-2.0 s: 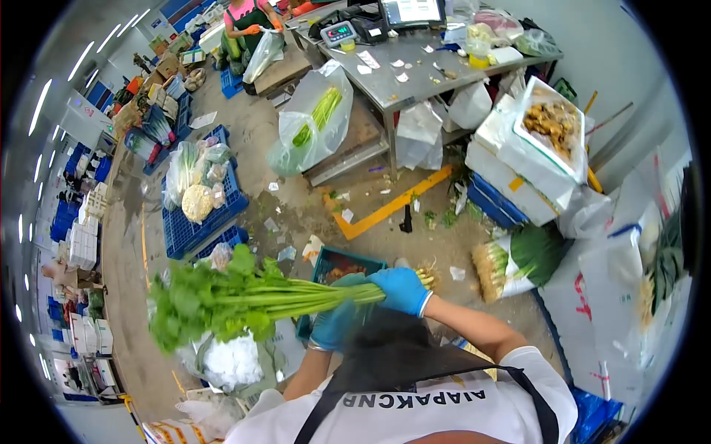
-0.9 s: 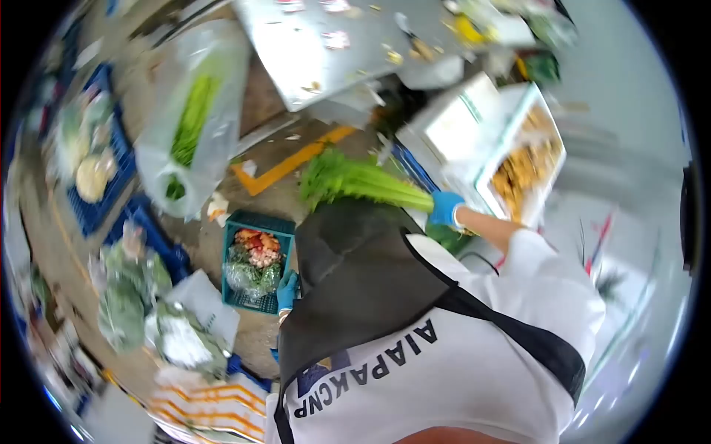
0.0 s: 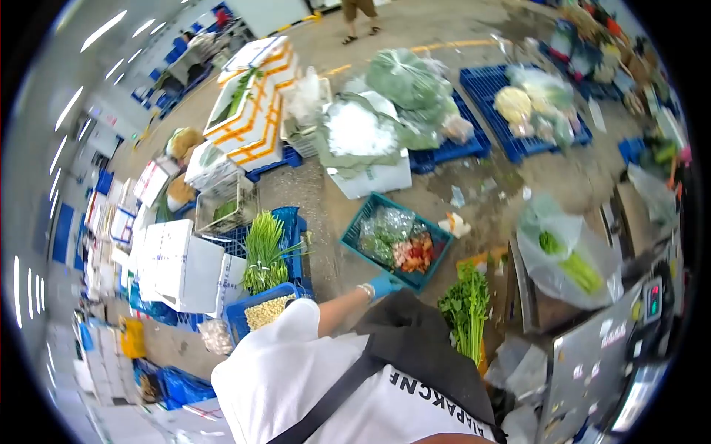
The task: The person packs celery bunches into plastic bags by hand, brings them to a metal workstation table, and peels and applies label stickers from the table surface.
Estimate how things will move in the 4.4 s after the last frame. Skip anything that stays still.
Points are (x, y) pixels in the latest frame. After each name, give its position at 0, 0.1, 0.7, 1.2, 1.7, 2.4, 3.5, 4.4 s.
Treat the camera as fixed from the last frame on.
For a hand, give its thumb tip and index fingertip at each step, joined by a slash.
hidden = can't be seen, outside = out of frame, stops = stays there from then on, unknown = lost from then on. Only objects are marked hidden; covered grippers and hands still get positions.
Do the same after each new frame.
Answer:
large leafy celery bunch: (469, 316) (460, 299) (434, 235) (463, 238) (552, 244) (566, 257) (581, 240) (576, 231)
clear plastic bag: (567, 258) (567, 258) (567, 258) (567, 258) (567, 258) (571, 255) (572, 251) (564, 240)
left hand: (401, 290)/(401, 286) (390, 289)/(390, 286) (344, 262)/(343, 259) (303, 231)/(300, 228) (451, 233)/(449, 231) (569, 224)/(571, 225) (570, 199)/(563, 194) (582, 184)/(582, 186)
right hand: (475, 370)/(479, 368) (472, 354)/(477, 351) (454, 322)/(462, 313) (484, 327)/(495, 315) (572, 332)/(576, 320) (599, 262)/(603, 248) (585, 268)/(589, 262) (587, 274)/(588, 273)

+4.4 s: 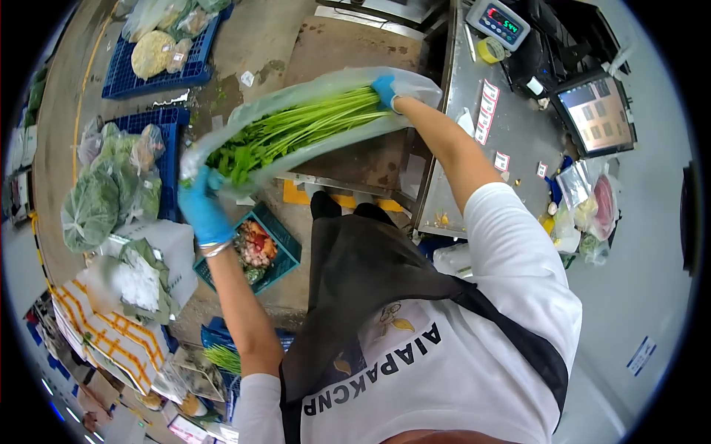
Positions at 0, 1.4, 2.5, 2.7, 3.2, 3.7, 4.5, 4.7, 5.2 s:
few celery stalks: hidden (327, 60) (263, 322) (280, 356) (288, 413) (251, 414) (168, 442) (146, 437) (112, 393)
left hand: (201, 167)/(205, 163) (350, 136)/(339, 117) (328, 314)/(318, 268) (304, 335)/(305, 323) (290, 407)/(292, 399) (253, 408)/(250, 404) (174, 438)/(172, 437) (153, 434)/(151, 433) (124, 392)/(125, 394)
right hand: (374, 96)/(374, 91) (454, 39)/(419, 7) (400, 310)/(379, 284) (370, 339)/(360, 326) (312, 405)/(310, 397) (265, 418)/(264, 411) (181, 393)/(183, 388) (168, 390)/(170, 386) (176, 382)/(179, 379)

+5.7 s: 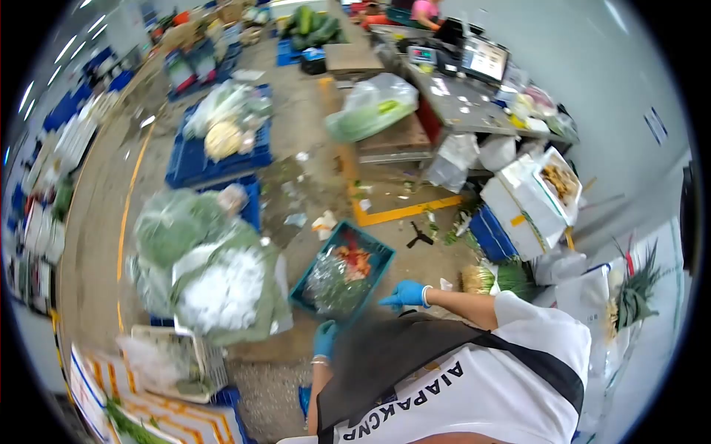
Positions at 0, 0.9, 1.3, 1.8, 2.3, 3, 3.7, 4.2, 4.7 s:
large leafy celery bunch: (372, 117) (372, 117) (372, 117) (377, 118) (382, 81) (382, 87) (366, 114) (364, 122) (376, 110)
clear plastic bag: (373, 109) (373, 109) (373, 109) (376, 115) (376, 85) (377, 90) (367, 114) (366, 124) (372, 115)
left hand: (331, 326)/(332, 324) (422, 178)/(419, 180) (394, 101)/(383, 92) (350, 103)/(339, 105) (344, 56)/(345, 56) (361, 58)/(360, 59) (398, 80)/(393, 77) (376, 90)/(377, 89) (393, 88)/(388, 90)
right hand: (384, 301)/(394, 308) (459, 167)/(453, 171) (430, 103)/(436, 93) (418, 79)/(420, 70) (421, 43)/(416, 45) (416, 55)/(408, 55) (397, 80)/(396, 80) (395, 89)/(391, 93) (393, 88)/(390, 90)

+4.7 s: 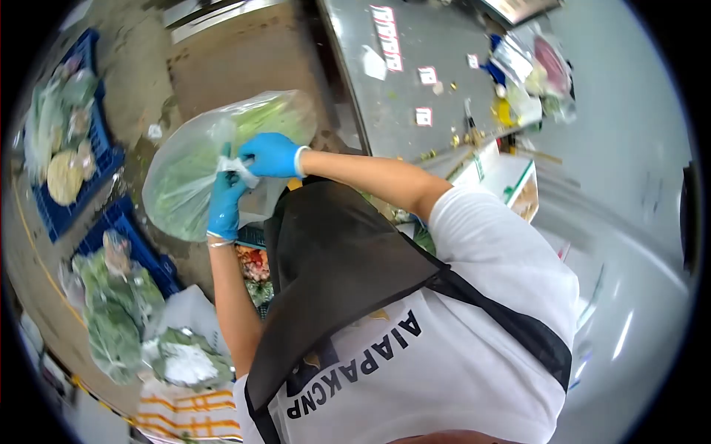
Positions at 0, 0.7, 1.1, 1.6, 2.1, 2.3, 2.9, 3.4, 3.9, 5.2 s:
clear plastic bag: (222, 164) (235, 160) stops
left hand: (247, 179)/(238, 155) (241, 190)/(233, 188) (319, 189)/(322, 181) (370, 222)/(371, 220) (364, 213)/(364, 212) (358, 215)/(359, 214) (391, 220)/(389, 220) (465, 219)/(459, 219) (414, 232)/(409, 229) (388, 174)/(382, 176)
right hand: (247, 167)/(243, 160) (321, 172)/(319, 166) (447, 163)/(446, 176) (462, 166)/(456, 164) (454, 190)/(448, 194) (439, 227)/(434, 230) (422, 271)/(417, 269) (436, 257)/(436, 256) (463, 257)/(463, 256) (461, 144)/(455, 133)

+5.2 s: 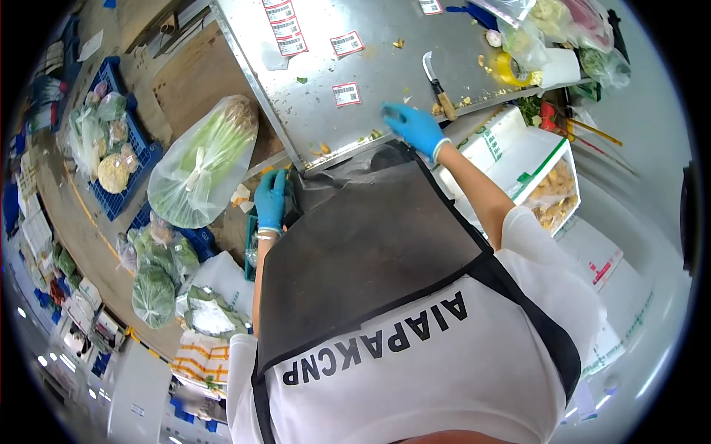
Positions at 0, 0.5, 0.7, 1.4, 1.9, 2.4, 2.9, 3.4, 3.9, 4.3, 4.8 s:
large leafy celery bunch: (209, 155) (209, 155) (209, 155) (209, 155) (209, 155) (209, 155) (209, 155) (206, 167) (206, 164) (197, 174) (151, 176)
clear plastic bag: (203, 163) (203, 163) (203, 163) (203, 163) (203, 163) (203, 163) (203, 163) (208, 174) (213, 172) (203, 174) (152, 172)
red-bordered label sticker: (347, 94) (323, 94) (307, 90) (299, 102) (292, 103) (297, 109) (288, 54) (186, 135) (192, 134) (166, 174) (97, 168)
left hand: (282, 174)/(284, 174) (321, 131)/(326, 128) (318, 118)/(324, 116) (307, 120)/(312, 118) (299, 121)/(303, 120) (306, 128)/(302, 122) (259, 183)/(230, 156) (206, 197)/(202, 190) (212, 201)/(206, 196) (171, 206)/(166, 199) (83, 210)/(81, 204)
right hand: (385, 122)/(387, 108) (324, 90)/(336, 87) (311, 84)/(324, 84) (305, 96)/(316, 96) (308, 113)/(301, 104) (312, 112)/(308, 116) (287, 52)/(293, 52) (189, 145)/(192, 143) (191, 156)/(185, 146) (203, 134)/(206, 108) (194, 179)/(203, 168)

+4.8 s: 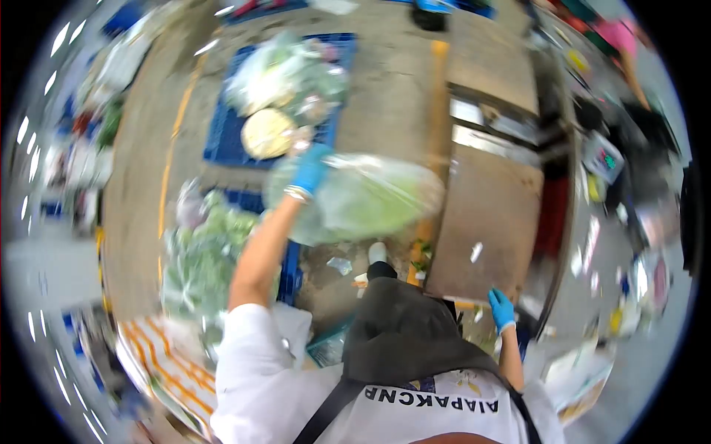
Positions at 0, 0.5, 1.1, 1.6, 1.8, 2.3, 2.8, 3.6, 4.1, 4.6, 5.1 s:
large leafy celery bunch: (355, 205) (268, 83) (268, 83) hidden hidden hidden hidden hidden hidden hidden hidden
clear plastic bag: (353, 200) (275, 86) (275, 86) (275, 86) (275, 86) (275, 86) (275, 86) (275, 86) (275, 86) (275, 86) hidden
red-bordered label sticker: (388, 153) (295, 70) hidden hidden hidden hidden hidden hidden hidden hidden hidden
red-bordered label sticker: (618, 276) (618, 276) (618, 276) (618, 276) (618, 276) (618, 276) (618, 276) (617, 276) (593, 307) (546, 346) (485, 360)
left hand: (322, 159)/(328, 151) (308, 166)/(302, 162) (487, 348)/(488, 341) (562, 333)/(571, 326) (569, 294)/(576, 282) (556, 336)/(556, 328) (615, 372)/(618, 365) (579, 348)/(576, 346) (567, 349)/(564, 357) (524, 373)/(524, 357) (450, 394)/(454, 390)
right hand: (490, 295)/(493, 289) (471, 335)/(473, 332) (510, 384)/(507, 383) (572, 353)/(575, 348) (590, 326)/(592, 325) (564, 328)/(560, 327) (620, 357)/(619, 360) (624, 279)/(628, 276) (602, 308)/(600, 306) (558, 350)/(557, 345) (493, 364)/(491, 360)

